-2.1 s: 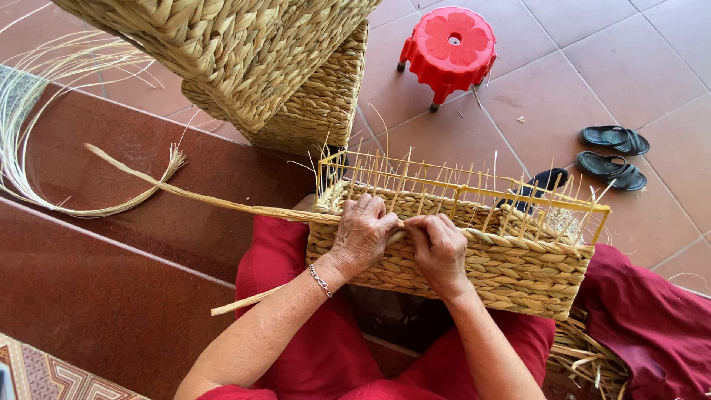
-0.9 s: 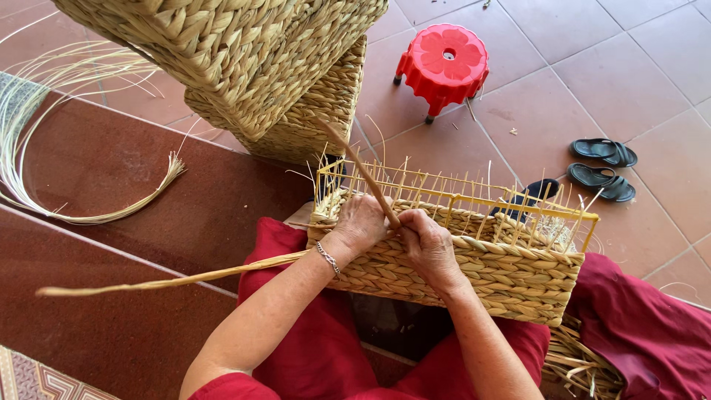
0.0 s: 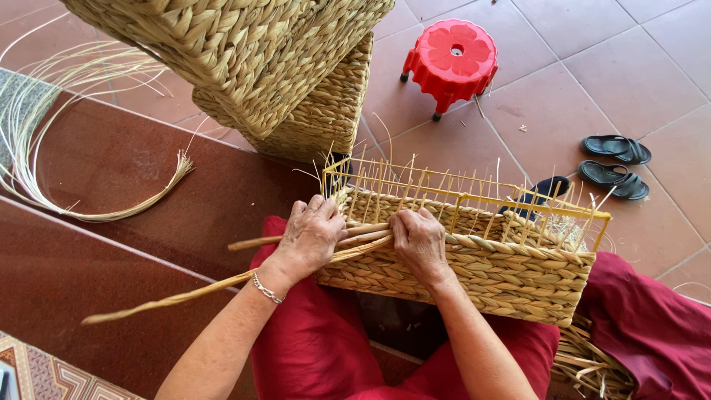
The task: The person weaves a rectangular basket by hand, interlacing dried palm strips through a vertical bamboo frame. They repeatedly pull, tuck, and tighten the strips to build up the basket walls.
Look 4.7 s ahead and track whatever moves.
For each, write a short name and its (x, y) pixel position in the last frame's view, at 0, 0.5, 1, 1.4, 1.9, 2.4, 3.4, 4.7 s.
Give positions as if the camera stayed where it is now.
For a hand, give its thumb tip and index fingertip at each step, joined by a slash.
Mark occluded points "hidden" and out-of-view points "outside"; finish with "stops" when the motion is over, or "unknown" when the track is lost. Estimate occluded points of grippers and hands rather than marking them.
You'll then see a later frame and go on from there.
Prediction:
long dried palm strip: (222, 284) (230, 283) (260, 180) (266, 144) (300, 206) (323, 231) (278, 234) (264, 252)
short dried palm strip: (283, 239) (290, 235) (290, 225) (288, 238) (263, 269) (345, 247) (310, 190) (311, 199)
left hand: (345, 235)/(335, 231) (338, 252)/(338, 239) (367, 236)/(368, 225) (384, 207)/(375, 219) (376, 234)/(376, 215) (333, 229)/(326, 229) (352, 249)/(357, 235) (337, 219)/(328, 203)
right hand: (393, 216)/(395, 221) (394, 207)/(391, 202) (398, 223)/(395, 214) (399, 218)/(396, 212) (385, 221)/(381, 218) (385, 217)/(387, 217) (366, 224)/(371, 218) (373, 218)/(373, 216)

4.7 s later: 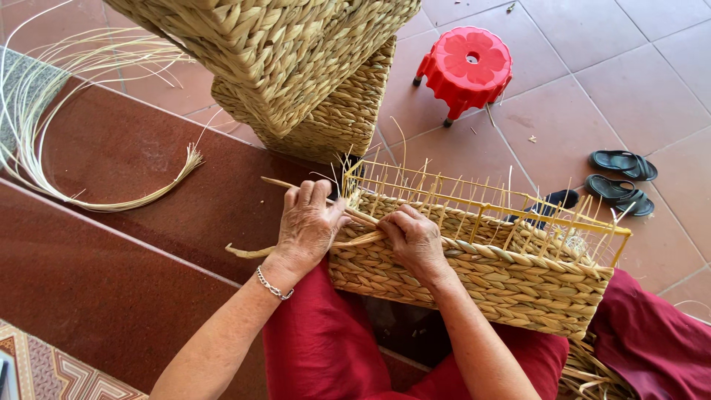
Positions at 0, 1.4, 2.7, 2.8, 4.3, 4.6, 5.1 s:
unfinished rectangular woven basket with yellow frame: (475, 253) (482, 252) (487, 252) (488, 250) (488, 250) (487, 246) (451, 244)
long dried palm strip: (272, 251) (247, 191) (258, 214) (261, 213) (253, 241) (305, 243) (298, 239)
short dried palm strip: (322, 200) (295, 224) (342, 236) (346, 235) (304, 209) (346, 212) (332, 201)
left hand: (347, 222)/(339, 205) (374, 207)/(373, 208) (350, 250)/(329, 235) (354, 263)/(333, 241) (356, 222)/(340, 213) (355, 212)/(349, 218) (326, 198)/(325, 204)
right hand: (383, 223)/(383, 221) (392, 221)/(389, 216) (374, 209)/(374, 209) (366, 210)/(369, 209) (372, 225)/(373, 218) (370, 207)/(376, 208) (573, 299)/(591, 294)

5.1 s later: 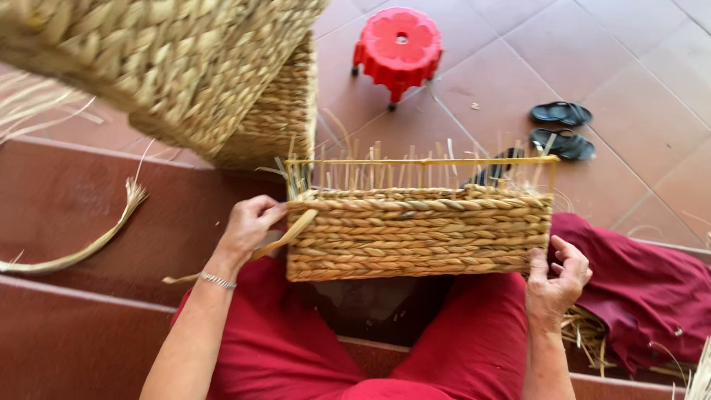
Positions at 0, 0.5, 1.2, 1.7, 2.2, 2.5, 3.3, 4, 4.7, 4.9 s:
unfinished rectangular woven basket with yellow frame: (419, 222) (395, 214) (380, 218) (407, 217) (407, 217) (407, 217) (437, 206) stops
long dried palm strip: (258, 253) (256, 271) (254, 284) (247, 289) (247, 289) (247, 289) (162, 304) (186, 291) (195, 292) (184, 289)
short dried palm strip: (283, 208) (282, 219) (272, 231) (275, 233) (275, 233) (275, 233) (264, 223) (248, 229) (253, 222) (276, 222)
flat pale dried palm strip: hidden hidden hidden hidden (415, 282) (364, 286) (205, 290) (208, 256) (213, 261) (210, 262)
left hand: (286, 205)/(287, 211) (270, 214)/(273, 219) (245, 224)/(249, 227) (280, 240)/(271, 226) (387, 301)/(394, 297) (289, 308)/(287, 302) (279, 240)/(279, 235) (328, 208)/(325, 206) (331, 228)/(320, 208) (304, 249)/(295, 246)
right hand: (537, 248)/(552, 240) (521, 218)/(531, 202) (504, 298)/(500, 290) (510, 284)/(515, 287) outside/(336, 395) (431, 268)/(409, 265) (330, 231)/(325, 223) (345, 215)/(345, 211) (338, 201)/(338, 185) (327, 203)/(319, 199)

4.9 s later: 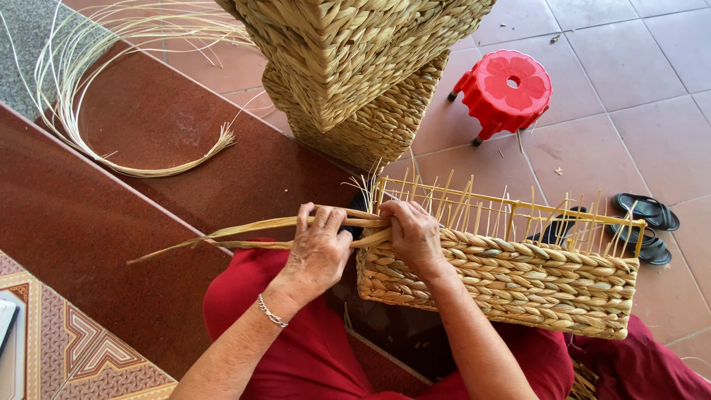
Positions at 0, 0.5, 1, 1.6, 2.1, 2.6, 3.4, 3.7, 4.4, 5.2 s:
unfinished rectangular woven basket with yellow frame: (500, 261) (501, 258) (500, 263) (498, 262) (498, 261) (506, 259) (502, 263) (499, 255) (482, 246) (457, 245)
long dried palm strip: (272, 244) (321, 140) (314, 91) (394, 126) (303, 201) (303, 193) (296, 221) (338, 197) (482, 218) (480, 261)
short dried palm strip: (350, 213) (324, 205) (346, 251) (347, 254) (344, 253) (345, 263) hidden hidden hidden hidden
flat pale dried palm strip: (267, 223) (263, 222) (260, 245) (292, 235) (300, 232) (289, 237) (276, 220) (336, 198) (442, 194) (412, 224)
left hand: (351, 246)/(345, 240) (368, 205)/(374, 197) (385, 195)/(397, 186) (354, 187)/(358, 197) (284, 175)/(297, 178) (380, 231)/(370, 226) (358, 209)/(365, 191) (337, 225)/(335, 217) (412, 239)/(399, 189) (405, 272)/(413, 254)
right hand: (390, 212)/(385, 206) (393, 210)/(398, 199) (377, 216)/(385, 216) (392, 207)/(393, 195) (387, 213)/(386, 205) (388, 206)/(396, 184) (375, 211)/(383, 206) (421, 196)/(422, 192) (614, 285)/(621, 272) (539, 296)/(556, 282)

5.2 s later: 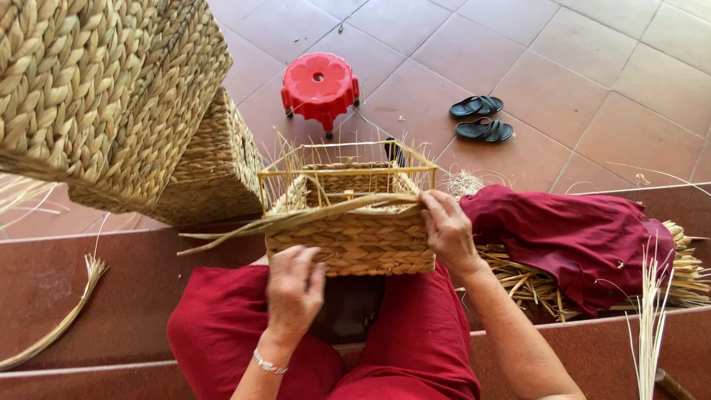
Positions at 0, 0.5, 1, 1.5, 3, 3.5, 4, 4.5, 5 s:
long dried palm strip: (306, 217) (329, 232) (319, 246) (300, 234) (289, 230) (294, 277) (335, 274) (307, 277) (307, 249)
flat pale dried palm strip: (300, 226) (318, 245) (314, 253) (372, 258) (322, 181) (304, 184) (295, 222) (294, 226) (290, 227)
left hand: (318, 265)/(312, 248) (397, 237)/(398, 227) (392, 199)/(399, 199) (365, 218)/(357, 187) (384, 214)/(388, 196) (383, 200)/(389, 209) (345, 213)/(351, 204) (382, 235)/(366, 224) (376, 212)/(373, 203)
right hand: (423, 210)/(423, 192) (420, 195)/(419, 189) (417, 197)/(414, 188) (409, 210)/(408, 200) (411, 204)/(409, 197) (409, 200)/(405, 194) (398, 204)/(401, 201) (400, 194)/(403, 183) (395, 211)/(391, 201)

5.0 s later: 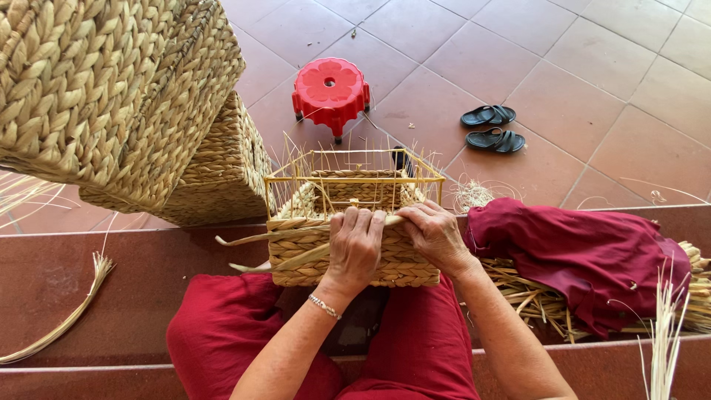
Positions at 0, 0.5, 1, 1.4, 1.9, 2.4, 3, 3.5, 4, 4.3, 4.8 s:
long dried palm strip: (311, 256) (299, 241) (299, 302) (294, 270) (287, 257) (272, 197) (301, 224) (284, 230) (275, 239) (273, 244) (291, 256)
flat pale dried palm strip: (294, 232) (294, 286) (355, 322) (375, 297) (375, 296) (378, 294) (374, 295) (351, 237) (305, 263) (302, 253) (289, 215)
left hand: (382, 220)/(379, 212) (393, 206)/(388, 205) (388, 245)/(393, 228) (368, 227)/(363, 204) (352, 221)/(350, 211) (346, 221)/(348, 212) (304, 227)/(309, 218) (353, 237)/(349, 231) (373, 215)/(364, 226) (381, 216)/(380, 223) (389, 236)/(385, 222)
right hand: (401, 220)/(398, 210) (407, 212)/(404, 205) (397, 210)/(397, 206) (391, 227)/(393, 216) (396, 219)/(395, 216) (395, 217)/(399, 213) (395, 206)/(405, 193) (391, 228)/(385, 213) (395, 214)/(392, 210) (396, 208)/(393, 205) (384, 209)/(382, 207)

